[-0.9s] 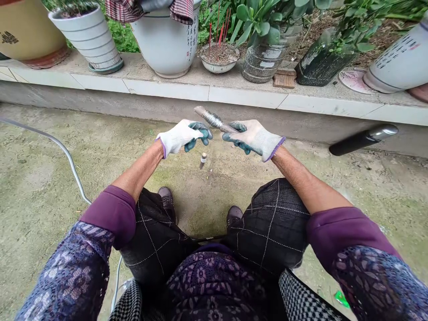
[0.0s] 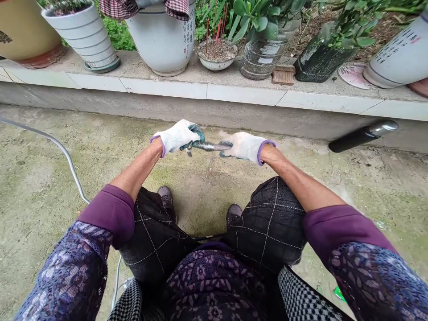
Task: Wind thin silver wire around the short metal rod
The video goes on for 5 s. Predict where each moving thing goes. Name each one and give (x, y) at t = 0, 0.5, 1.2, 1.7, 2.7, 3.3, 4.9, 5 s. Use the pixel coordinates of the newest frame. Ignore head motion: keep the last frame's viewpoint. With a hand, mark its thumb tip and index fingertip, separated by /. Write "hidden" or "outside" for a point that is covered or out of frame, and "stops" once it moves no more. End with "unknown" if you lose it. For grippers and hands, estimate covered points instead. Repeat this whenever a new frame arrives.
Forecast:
rod wrapped with silver wire: (214, 147) (221, 118) (214, 154) (220, 135) (213, 159) (219, 126) (215, 131) (219, 125)
small stick spool with wire band: (189, 152) (201, 165) (194, 163) (199, 154) (191, 151) (197, 171) (194, 170) (198, 173)
left hand: (201, 143)/(203, 143) (211, 135)/(212, 137) (201, 146)/(205, 148) (207, 135)/(208, 136) (202, 139)/(204, 138) (207, 141)/(211, 141) stops
right hand: (224, 155)/(225, 153) (221, 134)/(225, 132) (226, 160)/(225, 160) (225, 144)/(226, 140) (225, 169)/(224, 167) (223, 140)/(226, 138) (223, 145)/(223, 142) (221, 140)/(224, 137)

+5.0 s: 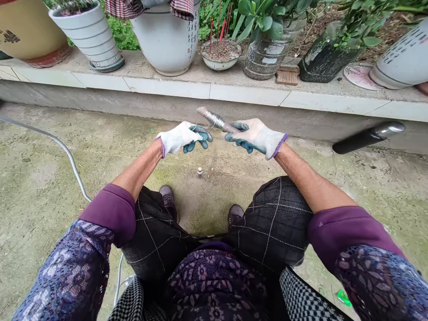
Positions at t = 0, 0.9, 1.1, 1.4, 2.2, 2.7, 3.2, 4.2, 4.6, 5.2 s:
rod wrapped with silver wire: (221, 124) (219, 138) (225, 117) (231, 109) (219, 132) (222, 121) (221, 123) (218, 128) (218, 127) (217, 146)
small stick spool with wire band: (200, 172) (200, 171) (200, 171) (208, 175) (202, 168) (195, 153) (199, 162) (203, 167) (194, 163) hidden
right hand: (223, 139)/(227, 137) (227, 148)/(228, 145) (228, 135)/(230, 131) (229, 128)/(229, 124) (228, 145)/(227, 141) (223, 138)/(223, 135) unknown

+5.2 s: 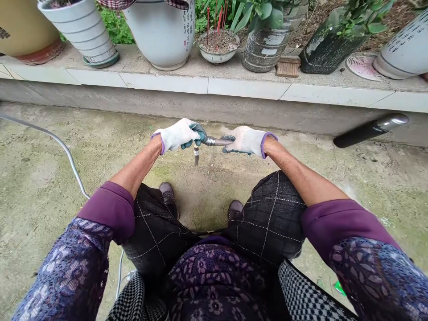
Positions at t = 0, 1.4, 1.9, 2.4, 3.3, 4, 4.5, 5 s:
rod wrapped with silver wire: (215, 142) (214, 147) (215, 145) (209, 142) (219, 120) (200, 138) (204, 134) (221, 112)
small stick spool with wire band: hidden (190, 153) (195, 168) (198, 158) (200, 155) (183, 167) (170, 176) (187, 162)
right hand: (225, 152)/(224, 145) (225, 157)/(226, 155) (226, 155)/(226, 154) (213, 151)/(207, 137) (214, 121)/(221, 128) (198, 140)/(201, 144) (195, 132)/(201, 133) (209, 110)/(215, 112)

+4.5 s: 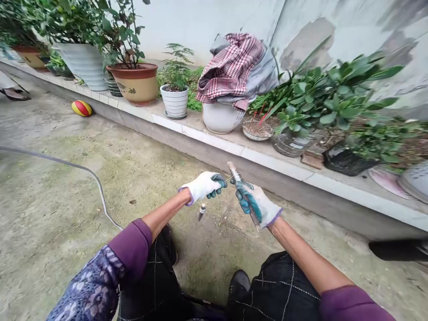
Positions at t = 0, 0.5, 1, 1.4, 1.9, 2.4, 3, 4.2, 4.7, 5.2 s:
rod wrapped with silver wire: (241, 189) (259, 178) (252, 175) (247, 176) (255, 174) (263, 171) (257, 172) (237, 217) (232, 230) (248, 193)
small stick spool with wire band: (201, 212) (222, 206) (212, 227) (203, 200) (214, 208) (208, 223) (213, 212) hidden hidden (214, 222)
left hand: (222, 187)/(226, 188) (235, 180)/(239, 182) (225, 187)/(229, 187) (223, 184)/(226, 186) (222, 185)/(226, 184) (225, 191)/(229, 192) (222, 198)/(224, 200) unknown
right hand: (236, 186)/(237, 187) (251, 174)/(254, 176) (248, 175)/(249, 177) (242, 179)/(247, 179) (248, 177)/(252, 177) (256, 173)/(257, 171) (252, 176)/(258, 179) (240, 227)/(240, 227) (233, 235)/(236, 236) (245, 197)/(251, 199)

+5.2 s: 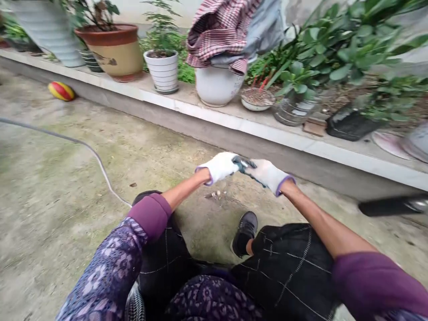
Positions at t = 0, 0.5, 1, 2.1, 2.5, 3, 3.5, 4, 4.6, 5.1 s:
rod wrapped with silver wire: (246, 164) (243, 154) (235, 151) (240, 149) (240, 149) (239, 147) (244, 144) (243, 152) (237, 167) (256, 135)
small stick spool with wire band: (213, 194) (227, 183) (206, 204) (214, 194) (214, 198) (221, 182) (214, 194) (213, 191) (210, 186) (221, 195)
left hand: (239, 167)/(237, 171) (241, 161)/(234, 160) (237, 152)/(228, 152) (238, 155)/(231, 156) (239, 156)/(230, 156) (238, 153)/(230, 155) (235, 154)/(239, 154) (230, 159)/(232, 161) (227, 170)/(230, 170) (232, 161)/(234, 162)
right hand: (244, 168)/(250, 170) (240, 159)/(243, 163) (236, 162)/(238, 162) (242, 158)/(240, 161) (242, 159)/(242, 162) (240, 159)/(238, 161) (246, 156)/(245, 157) (246, 166)/(242, 165) (243, 175)/(243, 174) (255, 152)/(251, 151)

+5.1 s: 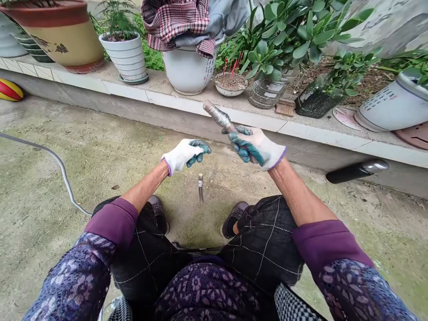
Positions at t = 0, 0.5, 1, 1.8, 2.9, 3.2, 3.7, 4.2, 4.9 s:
rod wrapped with silver wire: (226, 123) (224, 130) (222, 136) (216, 163) (216, 167) (217, 157) (221, 136) (215, 168) (217, 144)
small stick spool with wire band: (201, 187) (196, 180) (201, 187) (192, 175) (188, 167) (189, 176) (205, 183) (182, 171) (200, 171)
left hand: (207, 152)/(209, 153) (210, 159)/(212, 161) (213, 153)/(217, 153) (203, 161)/(208, 161) (202, 159)/(204, 160) (204, 156)/(207, 158) (208, 155)/(213, 156) (199, 162)/(201, 162) (206, 156)/(211, 154)

